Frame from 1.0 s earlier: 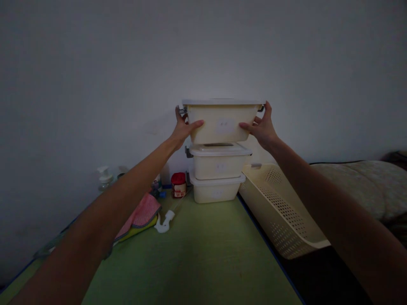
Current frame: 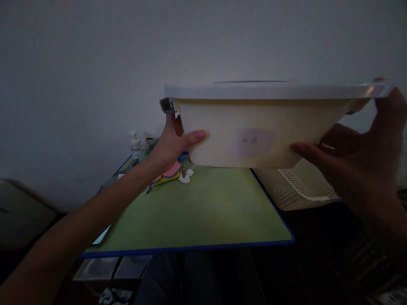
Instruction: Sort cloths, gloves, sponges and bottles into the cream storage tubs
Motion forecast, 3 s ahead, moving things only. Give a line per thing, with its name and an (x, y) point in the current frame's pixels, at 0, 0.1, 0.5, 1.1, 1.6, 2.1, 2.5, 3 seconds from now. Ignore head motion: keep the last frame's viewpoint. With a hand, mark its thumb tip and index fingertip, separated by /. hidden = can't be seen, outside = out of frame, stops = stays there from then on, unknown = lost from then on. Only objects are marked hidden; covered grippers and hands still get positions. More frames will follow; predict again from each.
cream storage tub: (256, 132) (253, 152) (231, 198) (227, 197) stops
white tub lid with grey handle: (264, 90) (256, 113) (234, 168) (230, 173) (230, 173) (228, 171) (229, 169) (249, 93)
left hand: (209, 129)/(192, 101) (208, 147)/(192, 120) (205, 195)/(198, 168) (206, 197)/(195, 172) (204, 196)/(191, 166) (197, 190)/(194, 170) (195, 184)/(195, 171) (214, 103)/(210, 94)
right hand: (286, 148)/(353, 84) (283, 164)/(345, 110) (252, 204)/(286, 176) (243, 203)/(270, 183) (244, 202)/(268, 183) (254, 192)/(262, 174) (262, 191)/(263, 179) (290, 102)/(288, 92)

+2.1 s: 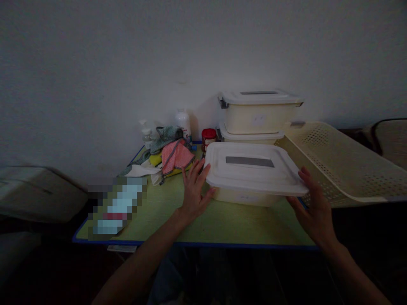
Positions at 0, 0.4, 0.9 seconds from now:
white tub lid with grey handle: (252, 166) (254, 164) (295, 51)
left hand: (213, 188)/(209, 165) (210, 181)/(210, 165) (240, 71)/(233, 60)
right hand: (285, 193)/(299, 171) (298, 193)/(301, 178) (373, 57)/(367, 42)

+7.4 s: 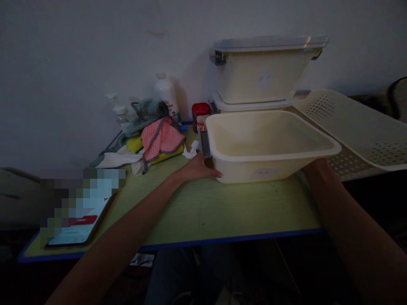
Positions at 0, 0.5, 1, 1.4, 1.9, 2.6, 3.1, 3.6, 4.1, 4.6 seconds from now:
grey-green cloth with checked trim: (146, 115) (146, 115) (146, 115) (146, 115) (159, 122) (176, 132) (172, 132) (155, 125) (140, 139) (143, 186)
left hand: (222, 175)/(221, 149) (200, 157)/(205, 123) (147, 115)/(141, 105) (152, 136)/(151, 129) unknown

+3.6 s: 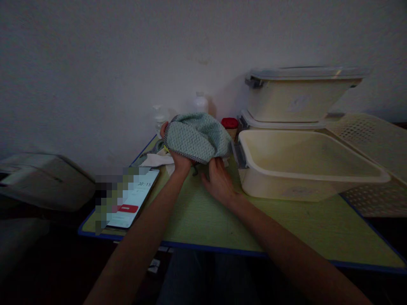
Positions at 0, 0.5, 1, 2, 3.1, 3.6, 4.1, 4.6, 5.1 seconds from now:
grey-green cloth with checked trim: (198, 136) (194, 148) (199, 187) (186, 171) (199, 198) (204, 201) (206, 210) (218, 232) (215, 237)
left hand: (177, 133)/(168, 121) (175, 136)/(180, 137) (184, 187)/(188, 185) unknown
right hand: (203, 173)/(203, 161) (207, 168)/(209, 159) (206, 179)/(205, 173) (213, 173)/(195, 153) (257, 206)/(241, 195) (269, 212)/(264, 204) (283, 220)/(289, 210) (264, 219)/(260, 202) (258, 227)/(256, 213)

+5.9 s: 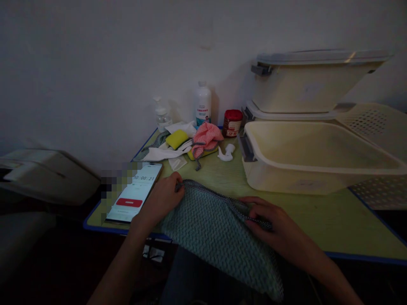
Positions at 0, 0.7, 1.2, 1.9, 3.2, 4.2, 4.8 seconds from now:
grey-green cloth with checked trim: (219, 235) (222, 234) (221, 220) (218, 217) (217, 215) (220, 214) (222, 214)
left hand: (181, 185)/(182, 184) (192, 191)/(189, 196) (177, 176)/(176, 178) (171, 174)/(169, 175) (170, 174)/(172, 173) (177, 178)/(175, 177) (179, 180)/(176, 179)
right hand: (249, 217)/(255, 228) (257, 216)/(265, 225) (260, 202)/(267, 207) (262, 202)/(271, 206) (265, 199)/(278, 199) (276, 200)/(286, 202) (278, 199)/(286, 197)

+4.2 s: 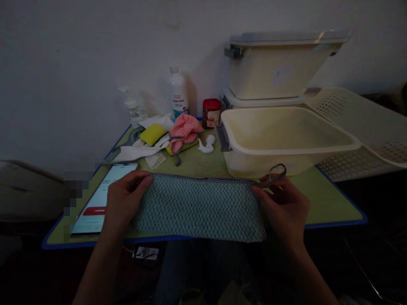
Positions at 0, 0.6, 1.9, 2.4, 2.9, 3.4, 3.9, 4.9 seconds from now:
right hand: (253, 186)/(262, 187) (255, 184)/(261, 182) (255, 183)/(268, 182) (257, 187)/(257, 184) (252, 187)/(257, 180) (247, 186)/(249, 181) (250, 182)/(248, 182) (246, 184)/(245, 185)

